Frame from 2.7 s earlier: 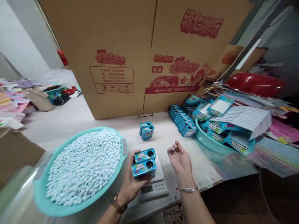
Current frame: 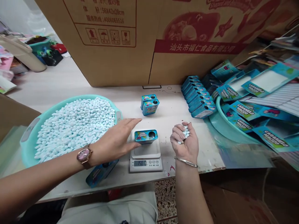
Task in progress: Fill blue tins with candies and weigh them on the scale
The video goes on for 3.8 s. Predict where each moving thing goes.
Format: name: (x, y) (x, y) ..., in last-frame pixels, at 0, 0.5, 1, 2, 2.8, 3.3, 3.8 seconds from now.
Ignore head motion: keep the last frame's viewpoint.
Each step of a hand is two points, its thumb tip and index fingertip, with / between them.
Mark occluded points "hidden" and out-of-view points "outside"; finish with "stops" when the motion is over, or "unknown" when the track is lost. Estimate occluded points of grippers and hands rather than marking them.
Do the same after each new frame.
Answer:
blue candy tin: (146, 136) (148, 135) (148, 135) (146, 136) (175, 132) (174, 130) (151, 136)
handful of pale blue candies: (186, 133) (174, 125) (164, 124) (192, 144) (176, 136) (175, 135) (186, 143)
left hand: (141, 143)/(143, 119) (151, 145)/(152, 124) (151, 143)/(154, 131) (144, 145)/(145, 122) (171, 133)/(172, 132) (170, 133)/(170, 133) (147, 139)/(148, 132)
right hand: (188, 123)/(188, 125) (181, 113)/(175, 117) (171, 109)/(164, 116) (195, 135)/(195, 139) (182, 126)/(182, 126) (179, 126)/(179, 128) (191, 132)/(189, 134)

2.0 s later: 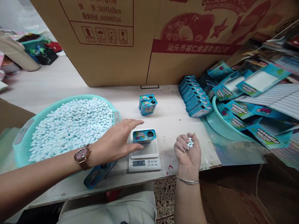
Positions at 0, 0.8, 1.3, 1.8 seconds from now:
blue candy tin: (144, 136) (173, 132) (172, 130) (149, 136)
handful of pale blue candies: (190, 143) (174, 135) (173, 135) (184, 142)
left hand: (143, 145)/(143, 122) (169, 133)/(170, 132) (168, 133)/(168, 133) (145, 139)/(146, 132)
right hand: (192, 134)/(192, 138) (180, 125)/(179, 126) (177, 126)/(177, 127) (188, 132)/(186, 133)

